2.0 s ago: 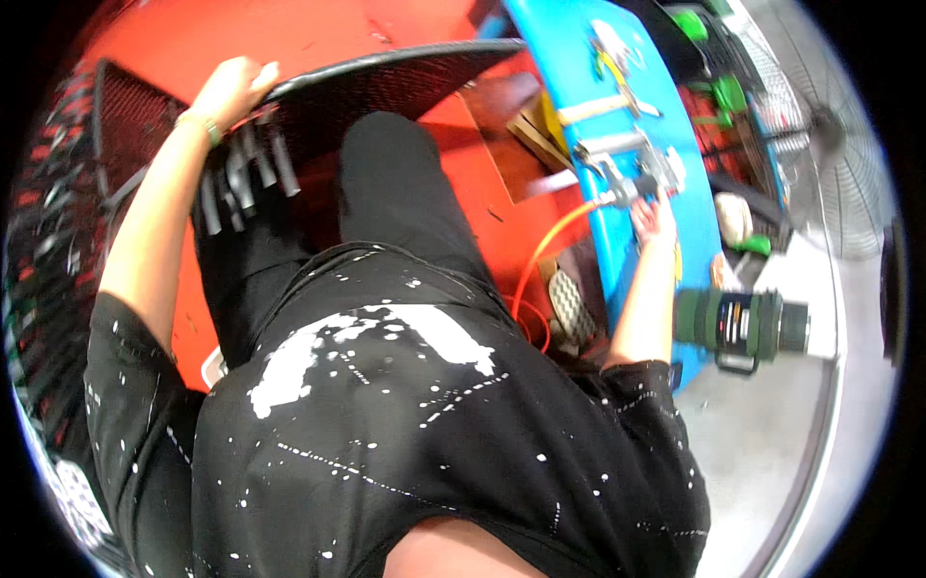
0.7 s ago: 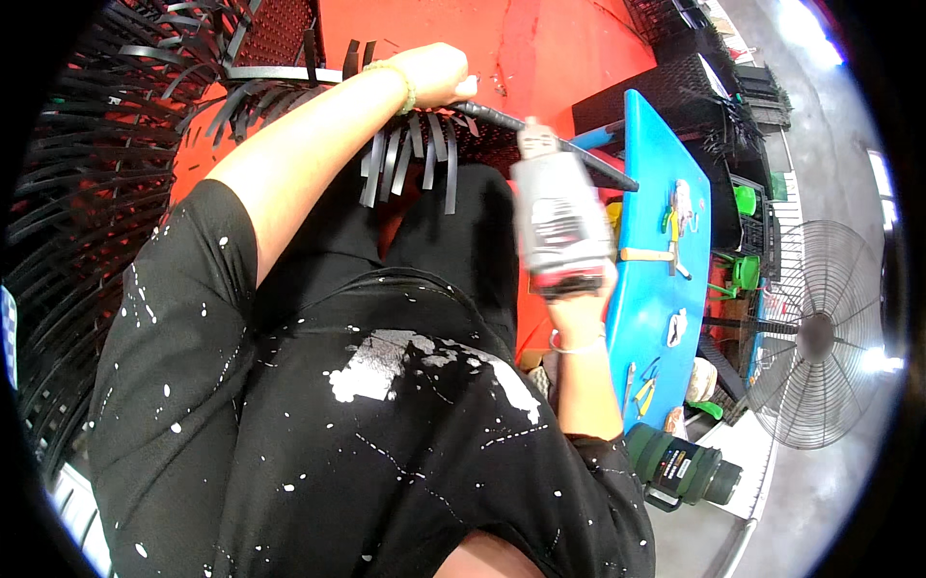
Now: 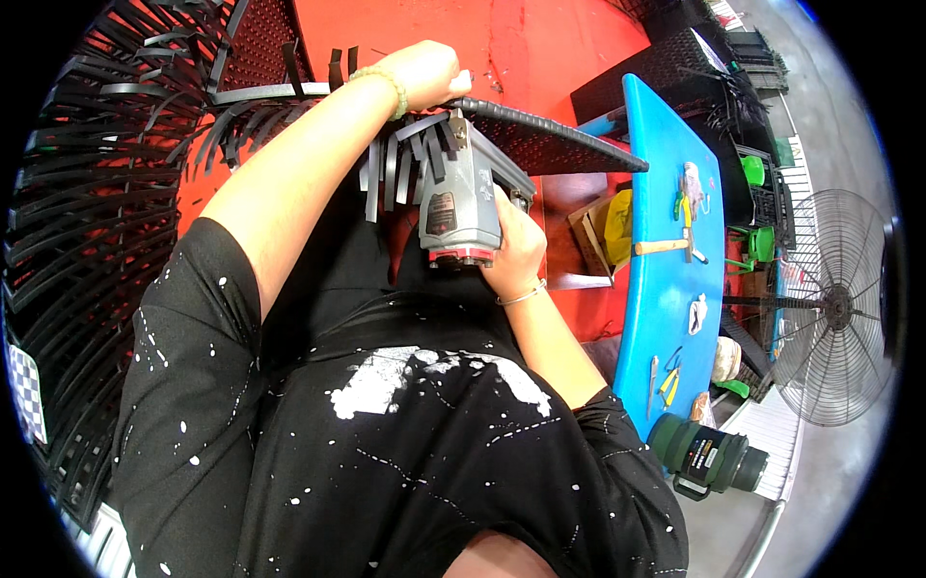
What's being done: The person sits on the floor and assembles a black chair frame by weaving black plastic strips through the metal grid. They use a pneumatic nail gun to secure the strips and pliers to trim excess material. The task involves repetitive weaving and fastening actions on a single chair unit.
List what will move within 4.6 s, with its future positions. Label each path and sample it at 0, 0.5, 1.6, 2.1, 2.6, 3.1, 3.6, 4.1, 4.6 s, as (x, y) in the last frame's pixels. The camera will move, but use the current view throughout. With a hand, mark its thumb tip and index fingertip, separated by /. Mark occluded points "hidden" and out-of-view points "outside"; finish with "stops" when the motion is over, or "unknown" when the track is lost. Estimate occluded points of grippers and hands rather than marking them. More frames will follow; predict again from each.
gray pneumatic nail gun: (463, 195) (469, 187) (481, 160) (487, 165) (482, 166) (475, 166) (486, 167) (670, 266) (671, 310)
black woven chair frame: (440, 111) (442, 103) (446, 85) (445, 87) (444, 84) (441, 84) (439, 85) (429, 121) (435, 140)
left hand: (470, 75)/(434, 93) (471, 69)/(435, 87) (479, 54)/(435, 65) (475, 56)/(434, 66) (474, 55)/(434, 62) (476, 54)/(432, 65) (472, 58)/(431, 65) (463, 87)/(422, 96) (442, 154)/(409, 125)
right hand: (492, 227)/(490, 179) (486, 219)/(490, 171) (467, 190)/(496, 153) (472, 194)/(496, 154) (482, 201)/(494, 155) (479, 201)/(490, 155) (478, 196)/(492, 160) (615, 245)/(622, 239) (666, 294)/(659, 294)

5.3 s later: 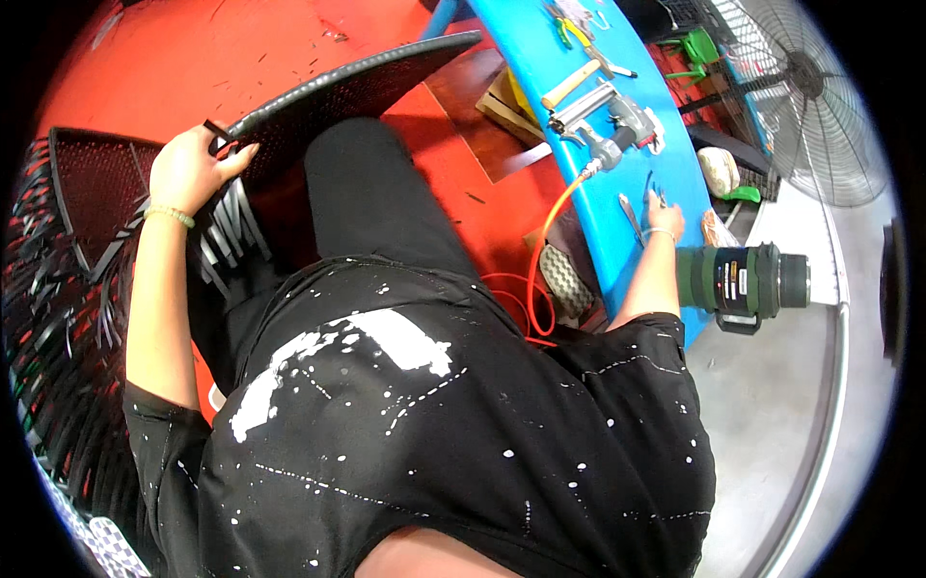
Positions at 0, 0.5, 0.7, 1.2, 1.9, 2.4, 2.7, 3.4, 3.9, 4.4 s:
yellow-handled cutting pliers: (661, 204) (680, 206) (687, 206) (306, 102) (265, 121) (281, 107) (529, 43) (636, 182) (640, 207) (640, 207)
black woven chair frame: (239, 144) (236, 149) (241, 146) (243, 143) (244, 144) (241, 141) (240, 146) (238, 149) (225, 165) (227, 172)
left hand: (254, 147)/(224, 142) (255, 142)/(224, 144) (264, 138)/(233, 139) (266, 140)/(236, 134) (264, 137)/(234, 128) (262, 134)/(232, 135) (252, 127)/(231, 134) (253, 144)/(236, 141) (248, 155)/(231, 146) (243, 182)/(228, 166)
right hand: (652, 194)/(672, 211) (671, 201)/(682, 229) (710, 193)/(690, 202) (359, 115)/(352, 52) (331, 103)/(307, 65) (330, 105)/(326, 66) (498, 76)/(540, 43) (641, 198)/(649, 200) (548, 83)/(566, 62) (357, 115)/(373, 92)

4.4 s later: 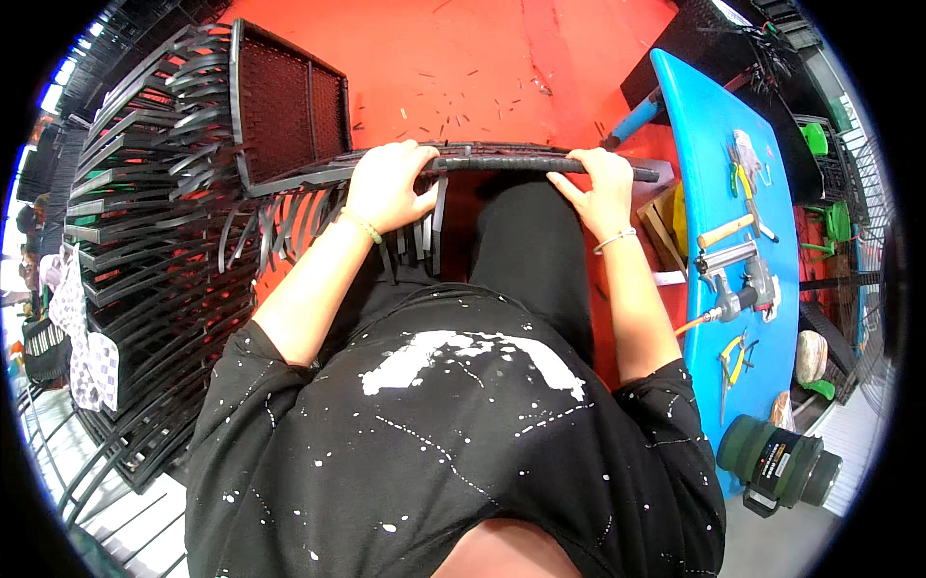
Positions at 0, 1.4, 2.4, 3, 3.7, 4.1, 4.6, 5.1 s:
black woven chair frame: (427, 162) (403, 163) (410, 159) (409, 165) (413, 166) (400, 164) stops
black plastic weaving strip: hidden (470, 161) (440, 137) (449, 134) (455, 142) (440, 154) stops
left hand: (438, 179)/(431, 158) (460, 140)/(459, 174) (440, 93)/(450, 112) (432, 171)/(429, 153) (433, 172)/(427, 145) (437, 184)/(424, 134) (435, 184)/(423, 127) (426, 189)/(421, 148)
right hand: (553, 175)/(573, 162) (473, 170)/(473, 155) (457, 146)/(454, 133) (459, 131)/(447, 120) (451, 139)/(446, 137) (443, 152)/(435, 147) (437, 149)/(433, 149) (431, 150)/(437, 159)

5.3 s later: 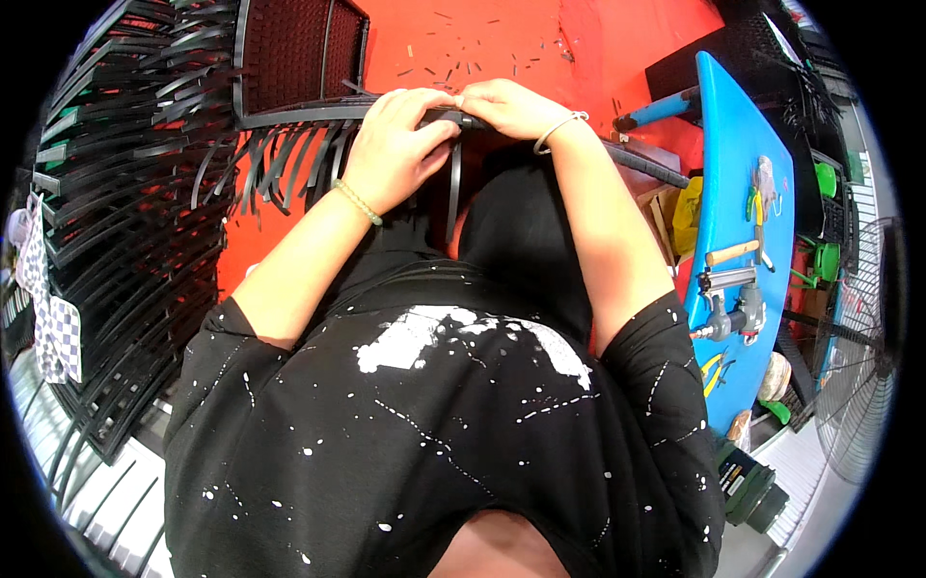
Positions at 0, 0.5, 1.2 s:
right hand: (455, 103)/(455, 112) (457, 100)/(462, 114) (467, 130)/(459, 110)

